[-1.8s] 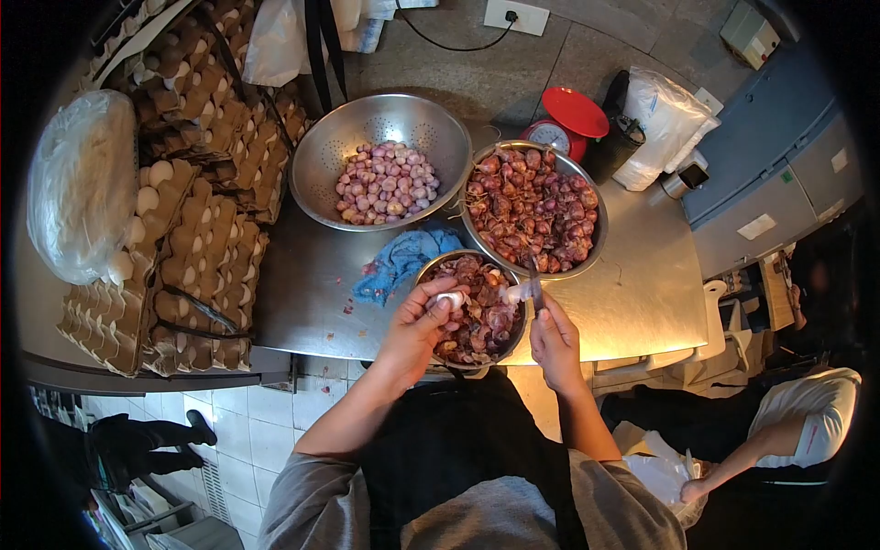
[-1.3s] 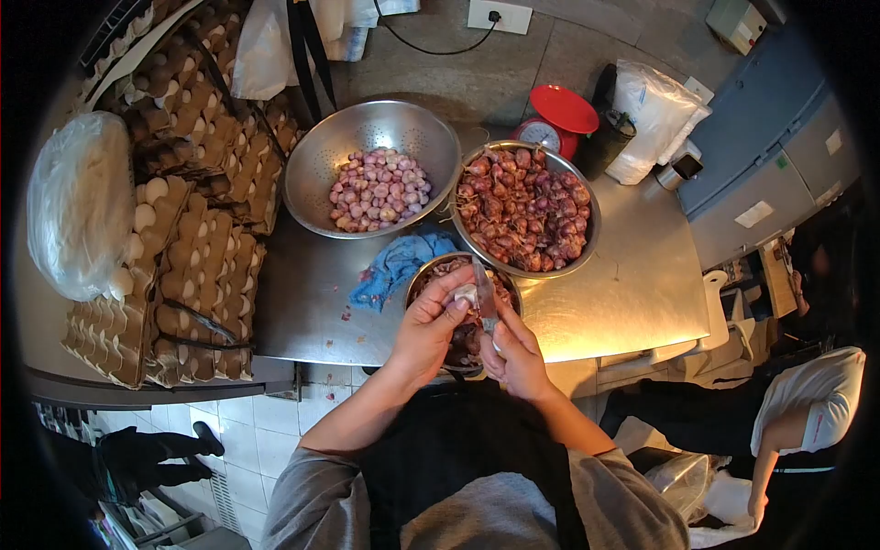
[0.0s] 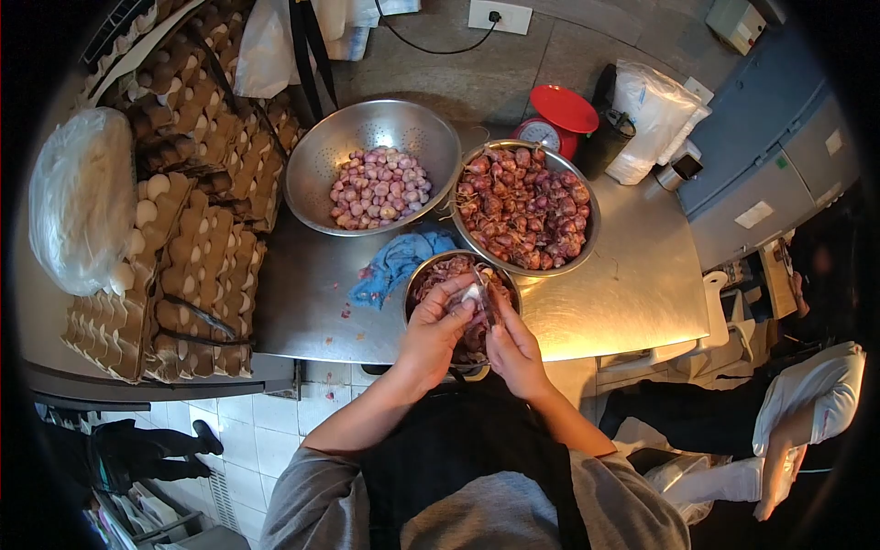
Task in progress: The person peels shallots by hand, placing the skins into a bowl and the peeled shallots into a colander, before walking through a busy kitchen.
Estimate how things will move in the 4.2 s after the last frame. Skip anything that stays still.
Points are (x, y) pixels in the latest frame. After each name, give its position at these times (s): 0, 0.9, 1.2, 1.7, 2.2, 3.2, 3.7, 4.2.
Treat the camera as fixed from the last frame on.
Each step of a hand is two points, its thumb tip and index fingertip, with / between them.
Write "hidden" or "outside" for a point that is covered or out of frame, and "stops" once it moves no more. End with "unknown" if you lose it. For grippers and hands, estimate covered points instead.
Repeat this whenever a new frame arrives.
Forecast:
small kitchen knife: (491, 305) (501, 306) (498, 307) (491, 309) (495, 312) (498, 308) (496, 308) (482, 336)
left hand: (470, 302)/(471, 278) (470, 310)/(471, 292) (468, 312)/(472, 294) (465, 304)/(475, 287) (469, 309)/(481, 294) (385, 176)/(378, 159) (457, 310)/(461, 295) (457, 318)/(460, 309)
right hand: (499, 330)/(490, 297) (502, 325)/(499, 296) (500, 328)/(498, 299) (501, 333)/(492, 297) (504, 334)/(493, 303) (501, 337)/(493, 313) (504, 336)/(495, 307) (490, 360)/(488, 332)

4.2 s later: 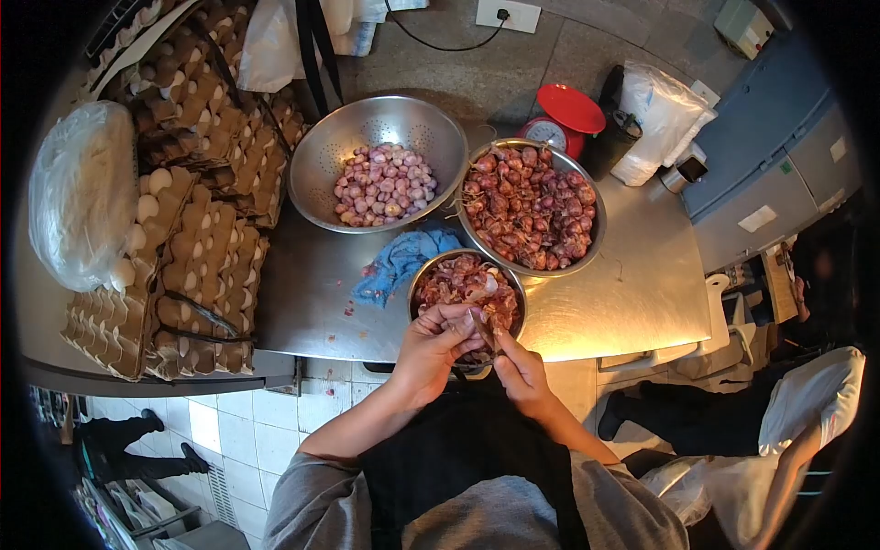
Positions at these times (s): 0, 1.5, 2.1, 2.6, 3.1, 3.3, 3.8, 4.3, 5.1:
small kitchen knife: (488, 337) (498, 314) (504, 316) (551, 334) (580, 309) (563, 294) (515, 291) (518, 270) (495, 297)
small pink shallot: (470, 318) (468, 305) (422, 238) hidden hidden hidden hidden hidden hidden
reddish shallot: hidden hidden hidden hidden (537, 222) (525, 265) (494, 290) (506, 290) (473, 277)
left hand: (464, 318)/(467, 310) (456, 309)/(465, 287) (424, 247)/(419, 225) (536, 223)/(539, 210) (546, 231)/(540, 209) (526, 277)/(525, 252) (507, 299)/(486, 280) (517, 301)/(503, 284) (470, 273)/(471, 259)
right hand: (496, 361)/(493, 332) (503, 339)/(497, 305) (514, 342)/(502, 315) (560, 351)/(547, 325) (592, 327)/(573, 305) (574, 315)/(558, 288) (535, 307)/(509, 274) (532, 285)/(517, 275) (510, 318)/(501, 293)

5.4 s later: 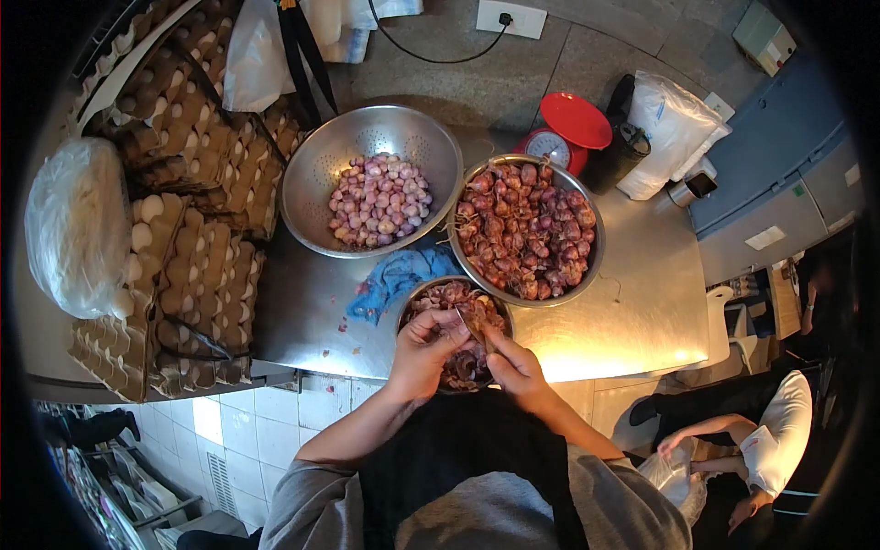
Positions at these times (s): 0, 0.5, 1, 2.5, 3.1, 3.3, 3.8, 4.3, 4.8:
small kitchen knife: (477, 338) (485, 321) (508, 317) (474, 351) (480, 335) (504, 321) (482, 348) (497, 330) (480, 347)
left hand: (457, 328)/(454, 315) (463, 333)/(466, 313) (452, 327)/(452, 298) (457, 343)/(449, 328) (457, 344)/(450, 324) (459, 347)/(459, 325) (462, 345)/(460, 325) (464, 343)/(469, 322) (463, 341)/(473, 323)
right hand: (488, 362)/(483, 329) (493, 340)/(483, 316) (504, 338)/(503, 305) (482, 373)/(478, 337) (491, 358)/(485, 331) (508, 341)/(502, 315) (493, 367)/(492, 330) (507, 349)/(495, 323) (494, 370)/(489, 336)

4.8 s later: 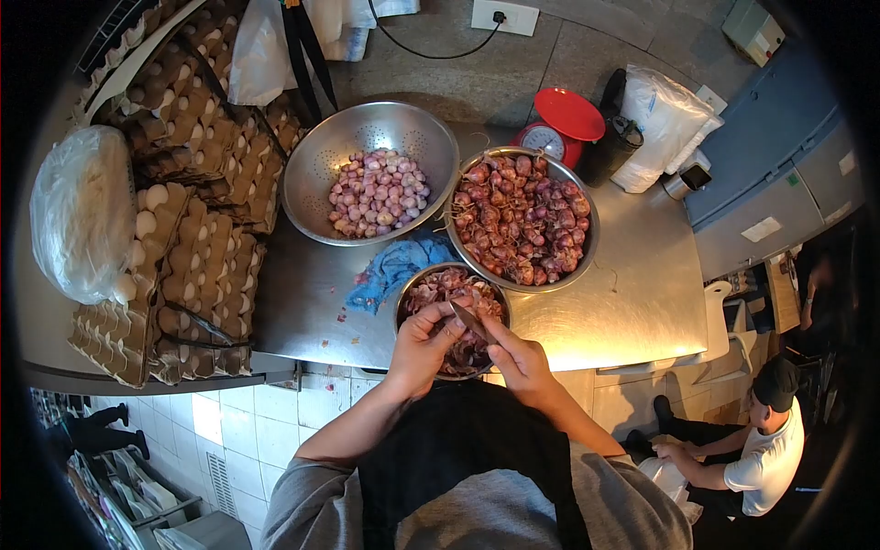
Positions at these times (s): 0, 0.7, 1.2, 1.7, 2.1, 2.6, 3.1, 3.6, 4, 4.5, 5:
small kitchen knife: (477, 327) (484, 319) (481, 323) (486, 320) (476, 325) (471, 325) (490, 314) (470, 324) (471, 311) (491, 297) (496, 294)
left hand: (460, 321)/(469, 303) (462, 323)/(469, 306) (460, 321)/(467, 307) (462, 324)/(451, 296) (463, 326)/(446, 303) (463, 327)/(445, 309) (442, 314)/(446, 296) (456, 317)/(453, 303) (468, 325)/(461, 308) (460, 323)/(462, 302) (457, 322)/(464, 303)
right hand: (491, 351)/(486, 316) (494, 351)/(485, 324) (491, 348)/(484, 319) (496, 347)/(486, 319) (489, 347)/(484, 314) (488, 351)/(483, 317) (499, 333)/(487, 310) (483, 347)/(481, 313) (481, 330)/(479, 308) (508, 310)/(494, 314) (510, 310)/(501, 310)

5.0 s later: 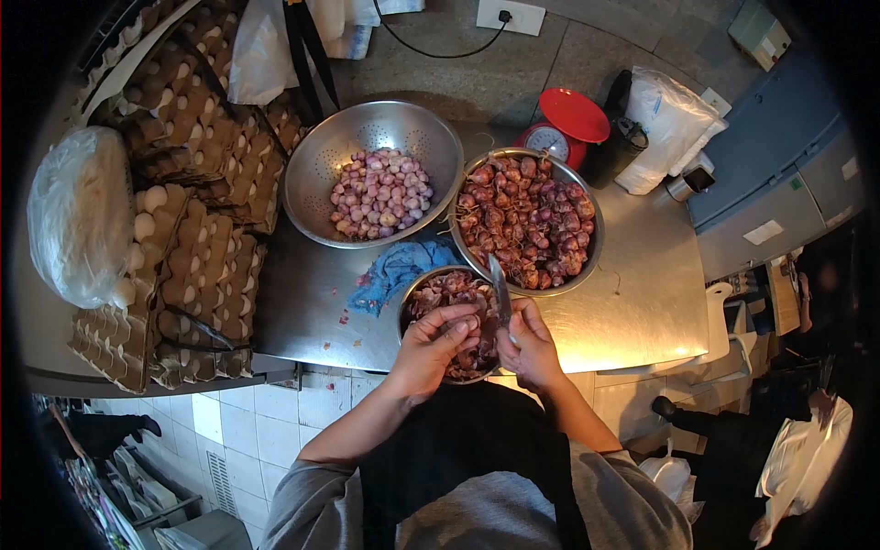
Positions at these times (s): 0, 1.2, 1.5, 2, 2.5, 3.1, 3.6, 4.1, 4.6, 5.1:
small kitchen knife: (502, 300) (485, 323) (480, 331) (484, 332) (483, 328) (504, 316) (480, 334) (504, 317) (484, 325) (498, 319)
right hand: (516, 315)/(507, 315) (501, 351)/(489, 320) (496, 356)/(486, 322) (498, 356)/(487, 327) (497, 352)/(487, 328) (507, 340)/(500, 309) (494, 353)/(492, 313) (510, 335)/(502, 309) (499, 346)/(492, 318) (505, 341)/(497, 309)

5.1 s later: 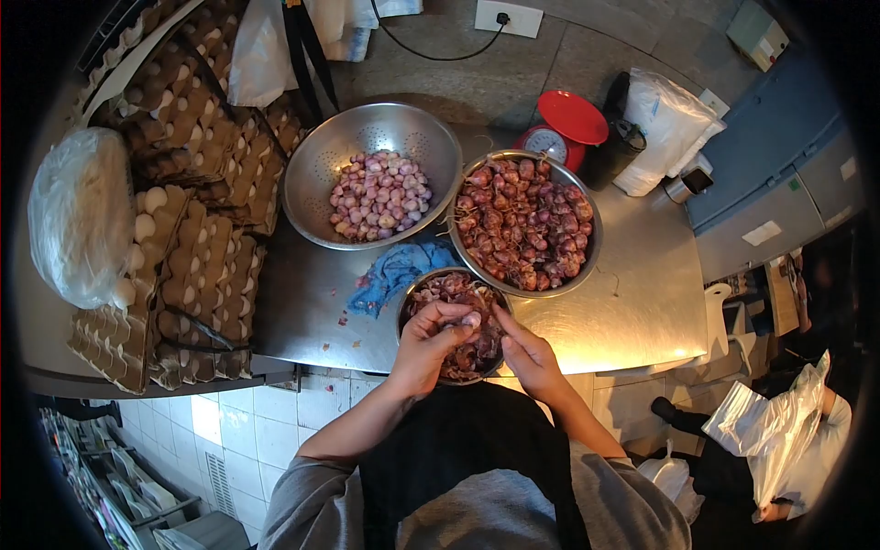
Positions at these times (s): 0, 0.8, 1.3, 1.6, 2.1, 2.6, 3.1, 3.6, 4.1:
left hand: (466, 327)/(467, 312) (464, 326)/(463, 312) (464, 330)/(464, 315) (460, 321)/(467, 305) (471, 324)/(468, 313) (470, 326)/(474, 316) (466, 321)/(471, 314) (469, 327)/(471, 311) (383, 205)/(374, 186)
right hand: (503, 342)/(495, 311) (505, 335)/(497, 307) (494, 342)/(482, 319) (502, 336)/(494, 309) (498, 344)/(488, 313) (502, 343)/(492, 317) (505, 338)/(490, 318) (514, 325)/(501, 306) (498, 346)/(490, 322)

